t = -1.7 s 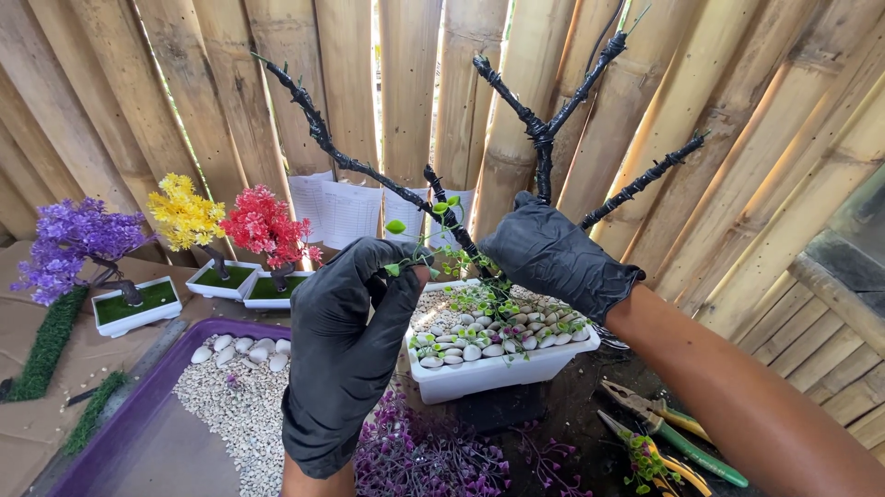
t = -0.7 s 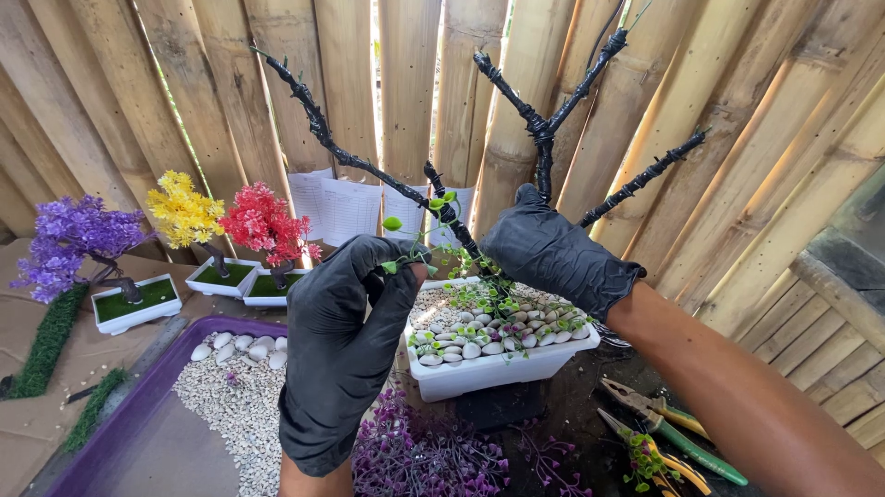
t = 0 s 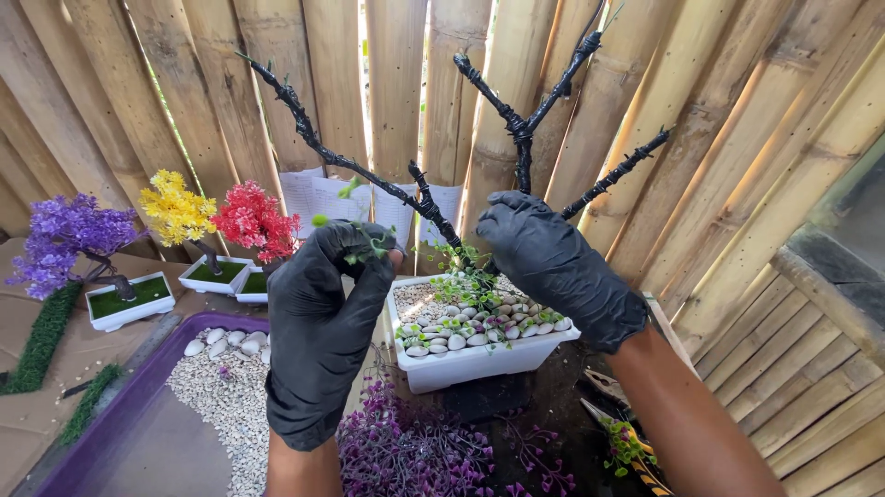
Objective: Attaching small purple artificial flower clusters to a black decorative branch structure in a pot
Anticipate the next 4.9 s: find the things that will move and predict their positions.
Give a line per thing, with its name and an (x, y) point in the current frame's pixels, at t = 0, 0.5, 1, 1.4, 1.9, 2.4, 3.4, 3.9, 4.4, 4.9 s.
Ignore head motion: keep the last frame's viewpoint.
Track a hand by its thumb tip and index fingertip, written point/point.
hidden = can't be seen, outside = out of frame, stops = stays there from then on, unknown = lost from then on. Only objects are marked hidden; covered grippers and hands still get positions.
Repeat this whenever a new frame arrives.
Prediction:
green leafy artificial sprig: (354, 228) (402, 217) (444, 249) (457, 254) (458, 253) (456, 252) (449, 249) (448, 256) stops
left hand: (390, 252)/(385, 249) (433, 234)/(424, 233) (445, 244)/(440, 243) (447, 245)/(439, 240) (450, 243)/(444, 247) (454, 240)/(448, 244) (442, 243)/(447, 239) (437, 240)/(440, 236) (442, 241)/(444, 240) (445, 245)/(443, 247)
right hand: (500, 240)/(487, 242) (489, 272)/(490, 253) (489, 267)/(489, 257) (497, 262)/(491, 253) (497, 266)/(491, 258) (496, 261)/(489, 255) (482, 259)/(477, 240) (458, 252)/(459, 234) (464, 255)/(462, 239) (458, 261)/(459, 244)

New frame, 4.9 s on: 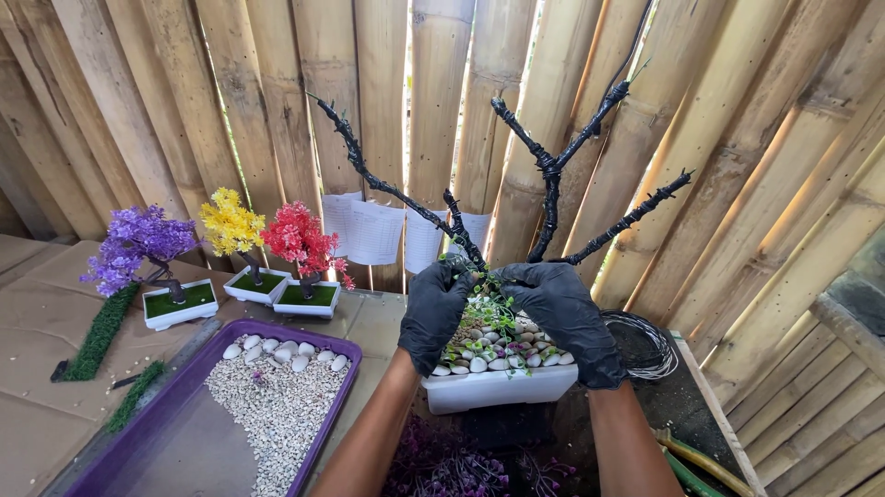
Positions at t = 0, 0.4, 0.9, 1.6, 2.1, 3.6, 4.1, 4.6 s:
green leafy artificial sprig: (485, 283) (484, 283) (481, 288) (481, 286) (475, 283) (466, 275) (477, 284) (477, 284)
left hand: (478, 269)/(476, 271) (480, 268)/(476, 269) (475, 269)/(470, 271) (478, 271)/(473, 275) (485, 274)/(481, 273) (440, 261)/(425, 251) (466, 414)/(466, 394) outside/(437, 486)
right hand: (490, 284)/(492, 269) (489, 286)/(491, 270) (494, 289)/(493, 274) (495, 287)/(496, 269) (497, 288)/(496, 268) (570, 331)/(560, 303) (570, 434)/(565, 417) (601, 482)/(586, 448)

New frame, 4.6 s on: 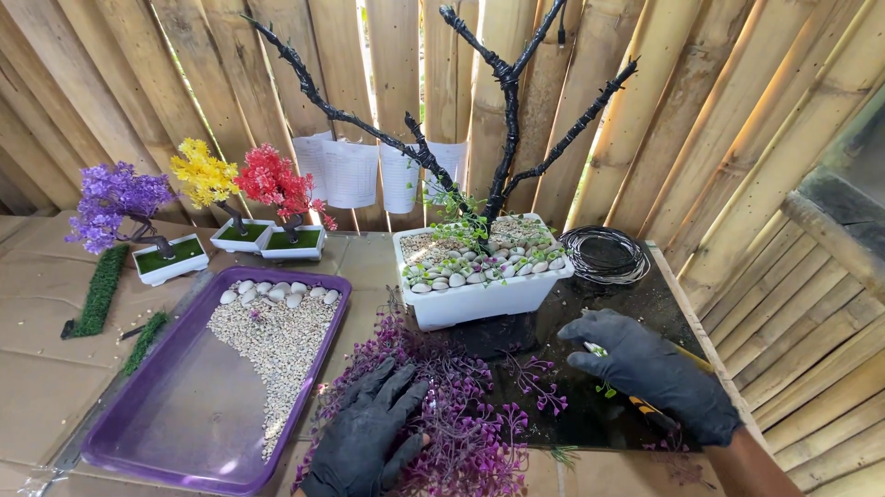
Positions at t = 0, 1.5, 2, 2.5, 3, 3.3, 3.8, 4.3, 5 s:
purple artificial flower sprig: (535, 382) (494, 359) (492, 343) (441, 330) (385, 297) (378, 194) (456, 161) (445, 166) (444, 167)
left hand: (428, 433)/(427, 378) (485, 363)/(493, 327) (486, 344)/(492, 337) (466, 335)/(471, 322) (426, 298)/(428, 294) (459, 194)/(448, 189) (498, 168)/(485, 167) (484, 169)/(471, 170) (487, 170)/(475, 168)
right hand: (572, 363)/(559, 338) (509, 354)/(509, 348) (515, 328)/(526, 327) (466, 271)/(457, 259) (509, 179)/(505, 162) (505, 184)/(508, 169) (503, 186)/(507, 170) (513, 191)/(515, 171) (499, 204)/(505, 176)

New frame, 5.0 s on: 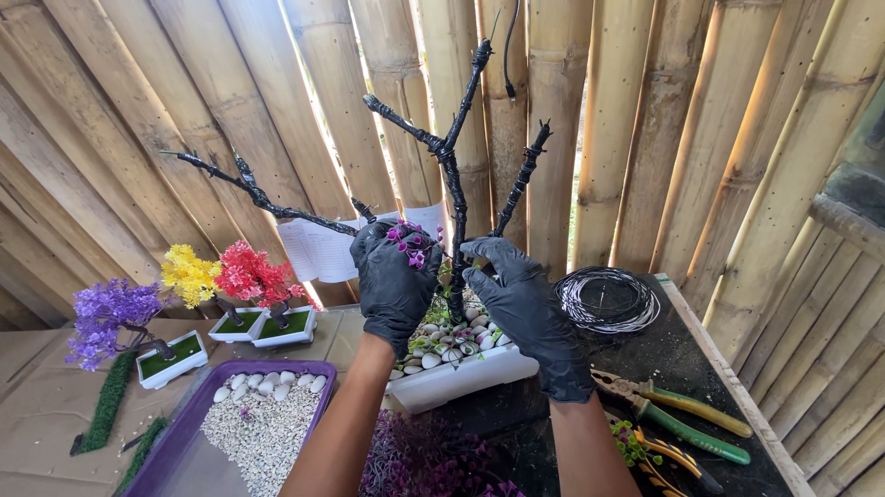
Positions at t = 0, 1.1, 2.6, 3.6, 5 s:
purple artificial flower sprig: (411, 242) (424, 242) (423, 250) (453, 249) (424, 236)
left hand: (441, 247)/(429, 247) (458, 258)/(435, 220) (435, 246)/(426, 207) (418, 263)/(431, 221) (409, 288)/(404, 236)
right hand: (455, 283)/(459, 252) (456, 271)/(459, 244) (459, 269)/(458, 244) (449, 259)/(455, 247) (477, 263)/(476, 237)

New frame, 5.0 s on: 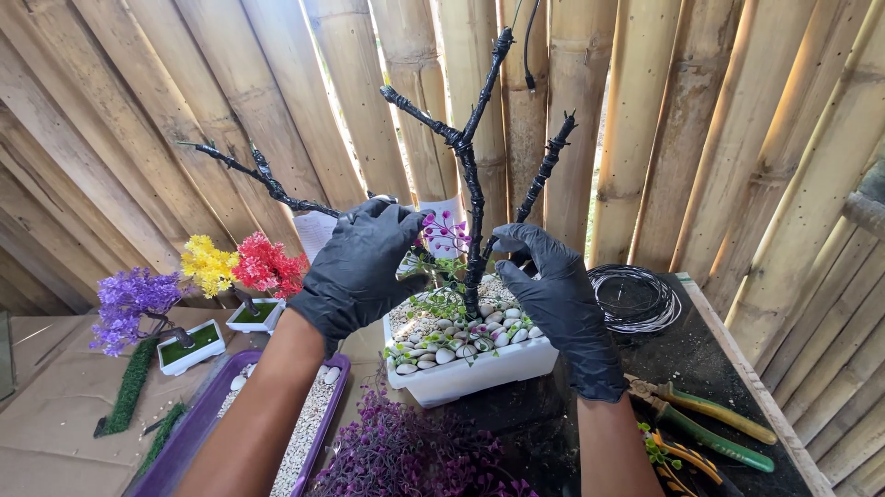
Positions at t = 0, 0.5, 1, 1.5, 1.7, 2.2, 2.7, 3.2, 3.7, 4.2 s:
purple artificial flower sprig: (442, 231) (438, 231) (472, 266) (435, 238) stops
purple artificial flower sprig: hidden hidden hidden hidden hidden hidden (434, 396) (419, 401) (452, 405) (455, 406)
left hand: (427, 283)/(423, 230) (424, 269)/(428, 210) (450, 285)/(449, 268) (394, 383)/(405, 356) outside/(432, 464) (431, 459)/(428, 400) (415, 418)/(411, 415) (392, 417)/(403, 410) (402, 448)/(408, 453) (422, 475)/outside
right hand: (496, 259)/(496, 232) (495, 253)/(494, 238) (508, 251)/(507, 239) (518, 257)/(515, 247) (512, 277)/(510, 265) (461, 357)/(453, 351) (454, 369)/(450, 356) (439, 368)/(441, 363) (470, 334)/(470, 327) (469, 320)/(470, 314)

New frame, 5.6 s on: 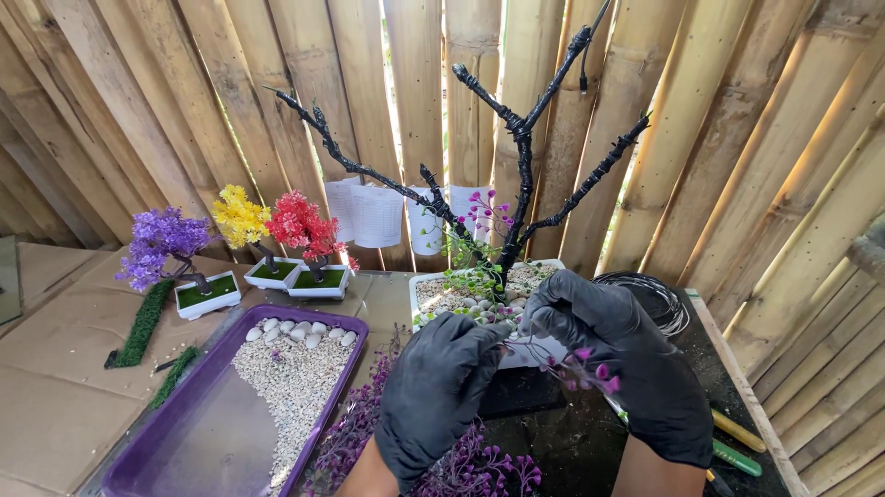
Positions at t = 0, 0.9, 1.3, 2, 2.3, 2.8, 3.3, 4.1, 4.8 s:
purple artificial flower sprig: (567, 364) (535, 346) (492, 345) (528, 350) (530, 313) (537, 304) (547, 305) (577, 304) (539, 306)
left hand: (496, 350)/(508, 322) (533, 296)/(542, 284) (528, 304)/(530, 274) (514, 291)/(525, 274) (521, 260)/(536, 245) (519, 261)/(530, 251) (526, 264)/(535, 260) (547, 275)/(544, 261) (529, 249)/(528, 269)
right hand: (595, 325)/(565, 289) (532, 279)/(526, 269) (536, 280)/(534, 269) (553, 261)/(551, 245) (546, 254)/(556, 225) (542, 251)/(539, 226) (563, 242)/(546, 258) (569, 257)/(566, 257) (545, 249)/(544, 230)

